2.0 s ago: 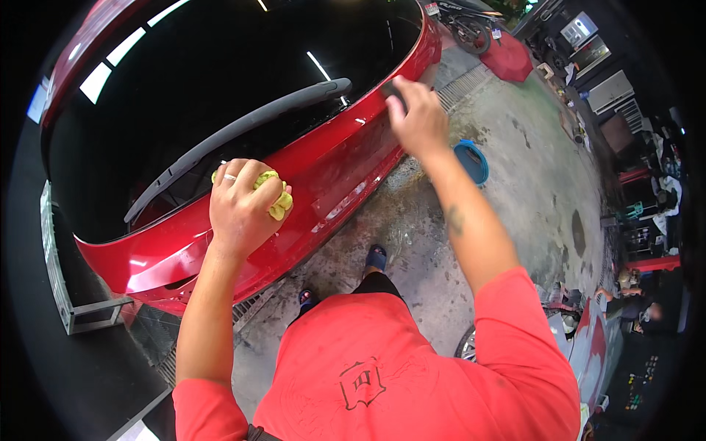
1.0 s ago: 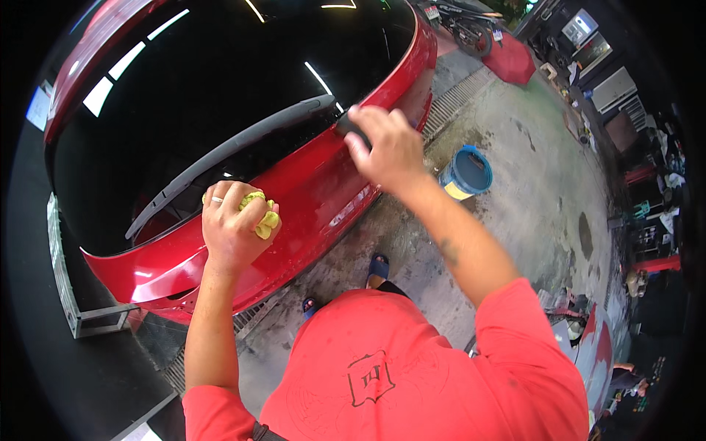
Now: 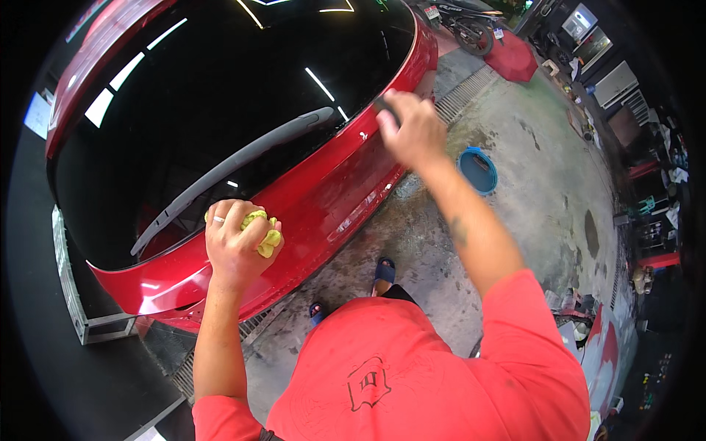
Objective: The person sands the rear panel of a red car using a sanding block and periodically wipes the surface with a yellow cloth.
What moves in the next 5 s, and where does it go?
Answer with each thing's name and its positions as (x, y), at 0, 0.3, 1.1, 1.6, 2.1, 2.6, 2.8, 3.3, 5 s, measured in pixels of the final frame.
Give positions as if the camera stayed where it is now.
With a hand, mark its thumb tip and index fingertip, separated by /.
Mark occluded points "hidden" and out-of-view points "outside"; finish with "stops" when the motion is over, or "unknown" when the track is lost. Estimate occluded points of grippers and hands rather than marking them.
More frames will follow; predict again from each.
yellow cloth: (259, 232) (249, 237) (252, 232) (148, 284) (144, 283) (137, 286) stops
black sanding block: (387, 109) (364, 130) (365, 127) (267, 207) (311, 180) (307, 180) (291, 191) (355, 136) (358, 135)
left hand: (270, 224)/(262, 229) (263, 228)/(257, 230) (266, 219)/(261, 219) (155, 270)/(148, 274) (149, 268)/(142, 272) (139, 269)/(135, 274) stops
right hand: (382, 114)/(390, 95) (362, 141)/(363, 117) (366, 140)/(361, 116) (283, 216)/(250, 205) (329, 186)/(294, 177) (324, 188)/(298, 175) (311, 194)/(282, 183) (367, 146)/(346, 127) (365, 150)/(338, 132)

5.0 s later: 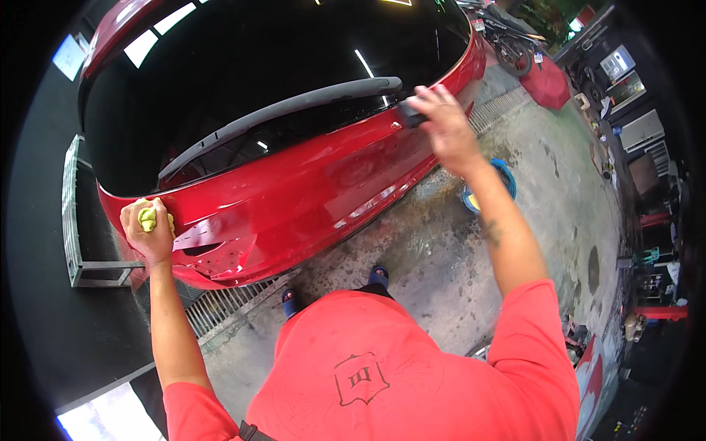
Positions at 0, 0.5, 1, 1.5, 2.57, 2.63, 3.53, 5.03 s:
yellow cloth: (149, 218) (150, 217) (150, 218) (158, 216) (138, 214) (138, 215) (138, 214) (129, 218)
black sanding block: (416, 111) (412, 114) (384, 126) (302, 170) (216, 188) (195, 201) (183, 218) (239, 197)
left hand: (155, 200)/(150, 203) (157, 199)/(151, 202) (157, 200)/(151, 203) (165, 198)/(158, 202) (143, 204)/(135, 205) (143, 203)/(135, 206) (143, 201)/(135, 203) (136, 201)/(130, 205)
right hand: (418, 127)/(400, 104) (415, 130)/(399, 108) (399, 138)/(377, 117) (319, 174)/(291, 162) (217, 203)/(192, 191) (214, 206)/(190, 195) (200, 223)/(182, 216) (266, 197)/(242, 185)

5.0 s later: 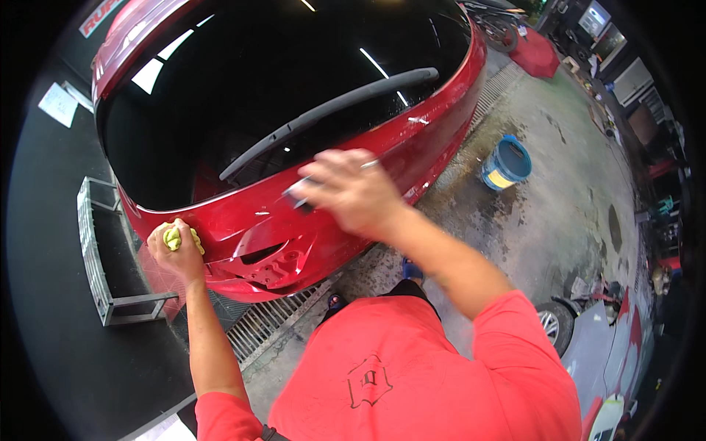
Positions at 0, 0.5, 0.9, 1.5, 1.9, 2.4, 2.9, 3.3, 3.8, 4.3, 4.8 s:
yellow cloth: (174, 237) (418, 123) (360, 167) (229, 261) (228, 258) (225, 258) (220, 260) (218, 261) (235, 250) (201, 332) (177, 297)
black sanding block: (307, 192) (497, 111) (437, 127) (342, 179) (350, 162) (337, 172) (385, 149) (388, 142) (335, 178) (290, 191) (367, 175)
left hand: (180, 219)/(174, 223) (445, 125)/(442, 120) (378, 159)/(375, 159) (226, 243)/(223, 249) (227, 241)/(223, 247) (222, 241)/(220, 247) (219, 243)/(215, 250) (217, 243)/(212, 250) (235, 234)/(228, 239) (200, 317)/(196, 323) (185, 282)/(177, 286)
right hand: (334, 189)/(310, 180) (510, 111)/(493, 97) (448, 136)/(432, 106) (366, 173)/(341, 157) (368, 171)/(345, 150) (360, 176)/(337, 159) (402, 158)/(381, 133) (398, 153)/(386, 126) (347, 191)/(320, 174) (299, 205)/(268, 187) (364, 191)/(363, 159)

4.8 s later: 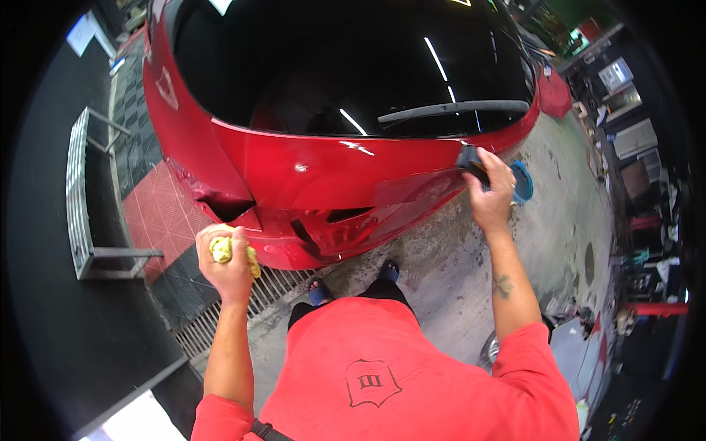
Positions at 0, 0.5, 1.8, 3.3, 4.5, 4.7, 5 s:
yellow cloth: (227, 249) (415, 165) (301, 117) (291, 118) (290, 117) (288, 118) (284, 118)
black sanding block: (474, 164) (439, 272) (413, 170) (501, 157) (491, 151) (473, 148) (462, 150)
left hand: (243, 231)/(230, 235) (433, 189)/(438, 183) (319, 121)/(306, 115) (310, 117)/(301, 112) (306, 116)/(297, 112) stops
right hand: (464, 177)/(478, 151) (438, 263)/(441, 255) (401, 170)/(431, 164) (493, 151)/(508, 144) (477, 146)/(491, 135) (466, 147)/(480, 134) (463, 150)/(477, 135)

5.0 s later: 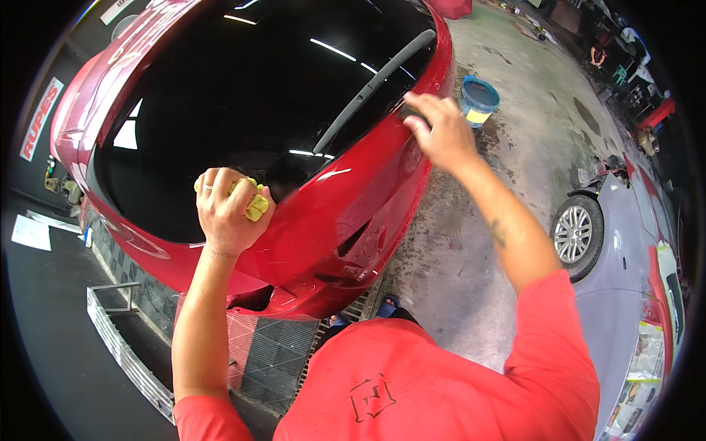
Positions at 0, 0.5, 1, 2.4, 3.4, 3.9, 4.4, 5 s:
yellow cloth: (247, 200) (249, 193) (245, 200) (210, 214) (206, 218) (200, 221) (201, 216) (157, 190)
black sanding block: (414, 114) (407, 134) (407, 161) (278, 232) (387, 149) (385, 142) (360, 178) (280, 239)
left hand: (264, 188)/(252, 193) (269, 181)/(256, 186) (260, 199)/(248, 196) (224, 205)/(212, 210) (220, 207)/(211, 210) (212, 212)/(205, 213) (215, 207)/(207, 206) (163, 175)/(153, 179)
right hand: (414, 113)/(417, 91) (386, 148)/(392, 125) (383, 167)/(400, 147) (276, 235)/(276, 213) (368, 154)/(381, 133) (367, 154)/(377, 132) (366, 189)/(344, 170) (291, 240)/(269, 238)

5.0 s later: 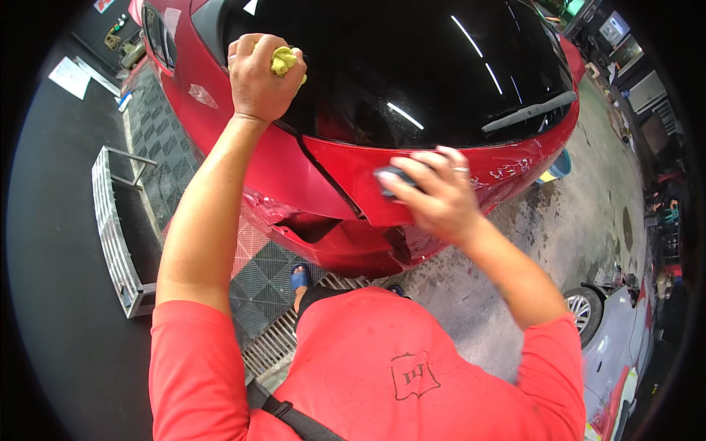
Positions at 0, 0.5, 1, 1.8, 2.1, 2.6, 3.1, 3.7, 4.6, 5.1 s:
yellow cloth: (281, 62) (289, 60) (295, 59) (303, 59) (304, 58) (307, 58) (300, 61) (304, 59) (305, 59) (297, 59)
black sanding block: (397, 182) (355, 172) (382, 216) (365, 202) (378, 178) (391, 167) (329, 154) (339, 153) (405, 230) (360, 198)
left hand: (298, 52)/(286, 49) (309, 54)/(294, 48) (312, 57)/(298, 49) (317, 54)/(302, 49) (321, 56)/(304, 49) (322, 55)/(307, 49) (317, 57)/(301, 50) (314, 56)/(300, 53) (318, 55)/(303, 49) (312, 55)/(296, 49)
right hand: (405, 189)/(388, 176) (362, 188)/(352, 171) (377, 230)/(369, 202) (356, 214)/(348, 182) (370, 196)/(360, 164) (387, 185)/(373, 155) (339, 173)/(327, 149) (341, 176)/(330, 148) (399, 241)/(394, 212) (361, 222)/(357, 192)

